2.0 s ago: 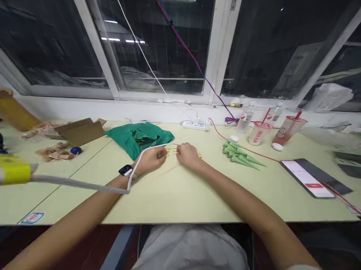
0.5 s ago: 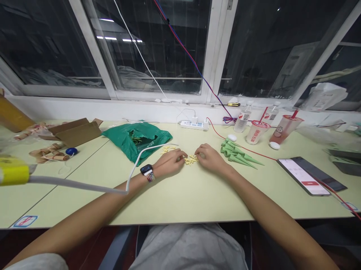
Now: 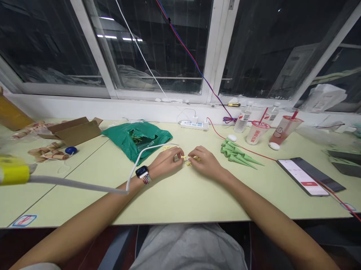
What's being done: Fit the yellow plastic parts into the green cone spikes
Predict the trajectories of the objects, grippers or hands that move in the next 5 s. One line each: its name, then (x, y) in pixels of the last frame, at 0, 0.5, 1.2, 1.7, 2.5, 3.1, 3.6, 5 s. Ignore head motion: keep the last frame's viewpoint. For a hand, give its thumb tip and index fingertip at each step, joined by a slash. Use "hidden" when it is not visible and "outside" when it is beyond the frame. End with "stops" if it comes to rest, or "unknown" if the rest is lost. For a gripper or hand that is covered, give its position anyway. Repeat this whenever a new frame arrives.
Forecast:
small yellow plastic part: (185, 158) (185, 156) (187, 157) (188, 155) (187, 157) (186, 159) (182, 167) (186, 159)
left hand: (182, 158)/(183, 158) (187, 158)/(187, 156) (186, 159)/(187, 158) (185, 159)/(187, 159) (185, 162)/(184, 165) (188, 159)/(182, 169) (185, 163)/(183, 169) (185, 156)/(180, 167)
right hand: (191, 159)/(189, 159) (186, 158)/(187, 157) (188, 155)/(190, 156) (188, 154)/(191, 163) (187, 154)/(192, 165) (187, 157)/(191, 168) (186, 166)/(187, 171) (189, 156)/(193, 164)

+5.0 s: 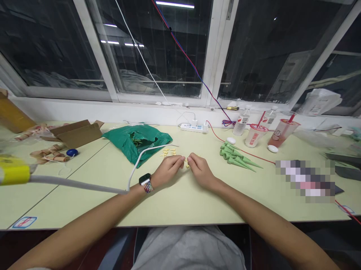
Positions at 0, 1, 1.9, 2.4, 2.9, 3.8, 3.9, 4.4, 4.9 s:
small yellow plastic part: (186, 161) (186, 157) (169, 157) (170, 156) (170, 157) hidden hidden hidden hidden
left hand: (185, 159)/(180, 169) (179, 152)/(175, 163) (163, 155)/(160, 161) (163, 159)/(163, 160) (163, 156)/(164, 157) (184, 166)/(184, 167) (184, 165)/(184, 165) (186, 161)/(189, 161) (185, 163)/(187, 162)
right hand: (188, 158)/(192, 166) (189, 158)/(188, 160) (174, 158)/(175, 157) (177, 157)/(176, 156) (193, 150)/(189, 151) (194, 164)/(189, 165) (190, 167)/(186, 166) (188, 161)/(190, 160) (188, 160)/(190, 164)

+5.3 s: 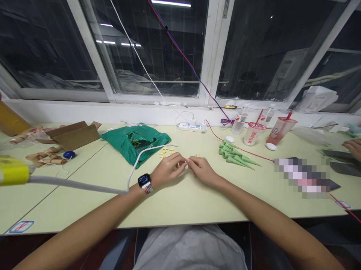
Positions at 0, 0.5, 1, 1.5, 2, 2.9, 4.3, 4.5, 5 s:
left hand: (186, 165)/(187, 166) (190, 162)/(184, 170) (190, 162)/(183, 170) (189, 165)/(190, 167) (192, 161)/(189, 172) (191, 164)/(190, 170) (189, 159)/(186, 157) (187, 155)/(183, 160) (185, 157)/(183, 158)
right hand: (188, 160)/(192, 169) (188, 161)/(194, 170) (189, 160)/(195, 170) (189, 154)/(195, 167) (191, 154)/(191, 173) (191, 155)/(200, 165) (189, 156)/(194, 159) (187, 159)/(192, 157) (187, 158)/(190, 157)

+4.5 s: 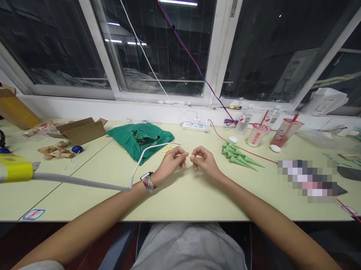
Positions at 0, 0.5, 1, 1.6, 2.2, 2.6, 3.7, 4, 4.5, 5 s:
small yellow plastic part: (190, 156) (189, 156) (188, 155) (171, 159) (171, 156) (172, 156) hidden hidden hidden hidden
left hand: (190, 153)/(185, 158) (188, 155)/(185, 156) (185, 149)/(180, 164) (162, 158)/(162, 161) (163, 156)/(163, 158) (164, 155)/(164, 157) (194, 164)/(194, 161) (191, 161)/(192, 161) (191, 159)/(192, 162) (192, 159)/(190, 165)
right hand: (190, 157)/(194, 156) (190, 156)/(192, 155) (191, 156)/(194, 155) (181, 160)/(180, 161) (181, 155)/(179, 154) (201, 152)/(197, 153) (195, 156)/(197, 157) (192, 156)/(196, 161) (193, 155)/(197, 165) (191, 159)/(194, 168)

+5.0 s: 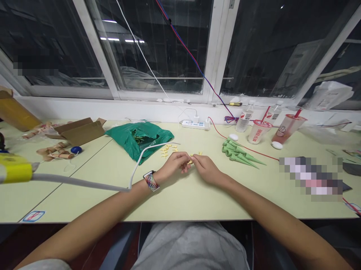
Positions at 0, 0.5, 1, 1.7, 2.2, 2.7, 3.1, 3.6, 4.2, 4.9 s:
small yellow plastic part: (190, 162) (187, 161) (191, 159) (186, 162) (192, 156) (190, 155) (190, 156) (189, 156) (194, 155) (177, 156)
left hand: (192, 158)/(190, 164) (190, 159)/(186, 164) (191, 162)/(191, 162) (190, 159)/(186, 167) (192, 156)/(191, 157) (189, 156)/(190, 153) stops
right hand: (191, 157)/(193, 167) (191, 162)/(192, 167) (191, 152)/(199, 165) (190, 162)/(191, 167) (194, 153)/(197, 162) (193, 155)/(196, 163) (193, 155)/(196, 162) (193, 155)/(195, 161) (195, 157)/(192, 156) (182, 158)/(179, 155)

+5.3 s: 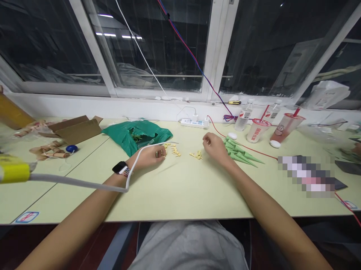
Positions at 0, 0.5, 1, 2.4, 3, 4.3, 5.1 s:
left hand: (164, 158)/(164, 156) (162, 155)/(164, 154) (161, 151)/(166, 148) (191, 159)/(190, 159) (189, 158)/(189, 159) (191, 153)/(183, 164) (189, 161)/(187, 163)
right hand: (205, 143)/(201, 142) (194, 157)/(190, 155) (191, 159)/(188, 157) (190, 150)/(194, 161) (189, 150)/(196, 161) (191, 155)/(195, 164) (187, 151)/(197, 163)

